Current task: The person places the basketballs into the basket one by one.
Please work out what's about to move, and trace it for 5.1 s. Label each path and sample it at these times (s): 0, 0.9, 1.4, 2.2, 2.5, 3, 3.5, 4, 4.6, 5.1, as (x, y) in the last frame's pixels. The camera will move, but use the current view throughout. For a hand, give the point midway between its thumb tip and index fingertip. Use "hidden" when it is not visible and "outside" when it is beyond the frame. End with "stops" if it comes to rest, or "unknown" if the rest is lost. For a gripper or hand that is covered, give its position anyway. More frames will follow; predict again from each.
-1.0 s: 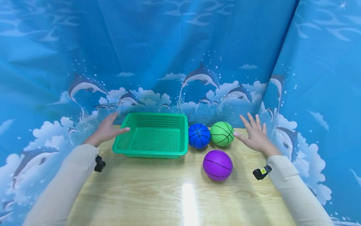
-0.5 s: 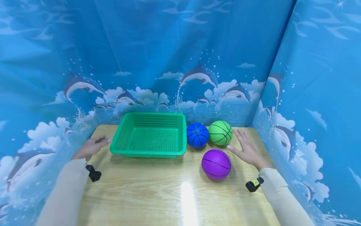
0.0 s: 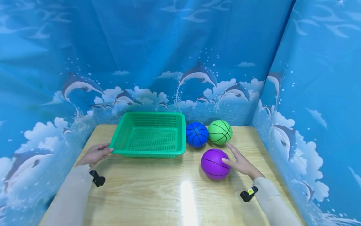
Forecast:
purple basketball: (215, 164) (214, 164) (215, 164) (214, 160) (206, 151) (187, 140) (178, 134) (171, 134) (169, 136) (167, 133)
right hand: (224, 151) (219, 159) (220, 159) (219, 155) (211, 146) (192, 135) (182, 130) (173, 131) (171, 133) (175, 133)

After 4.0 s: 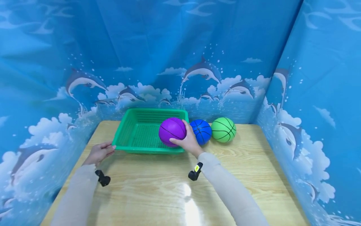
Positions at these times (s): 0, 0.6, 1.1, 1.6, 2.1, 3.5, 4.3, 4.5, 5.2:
right hand: (176, 128) (173, 130) (178, 130) (189, 125) (202, 123) (201, 131) (204, 133) stops

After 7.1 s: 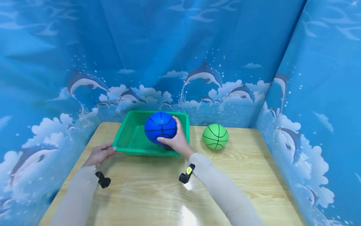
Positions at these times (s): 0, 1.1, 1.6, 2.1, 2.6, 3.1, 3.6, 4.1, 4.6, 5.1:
blue basketball: (161, 129) (151, 132) (151, 126) stops
right hand: (165, 126) (152, 132) (156, 134) (177, 125) (199, 123) (221, 125) (225, 131) (222, 132) stops

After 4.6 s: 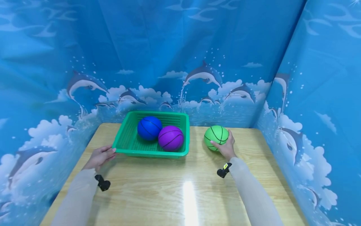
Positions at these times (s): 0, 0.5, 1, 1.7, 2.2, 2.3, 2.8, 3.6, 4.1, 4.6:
green basketball: (217, 138) (217, 137) (209, 129) (184, 120) (160, 125) (157, 127) (145, 128) (144, 136) stops
right hand: (221, 135) (221, 134) (214, 127) (190, 118) (165, 122) (162, 123) (150, 125) (151, 137) (150, 136) (145, 134)

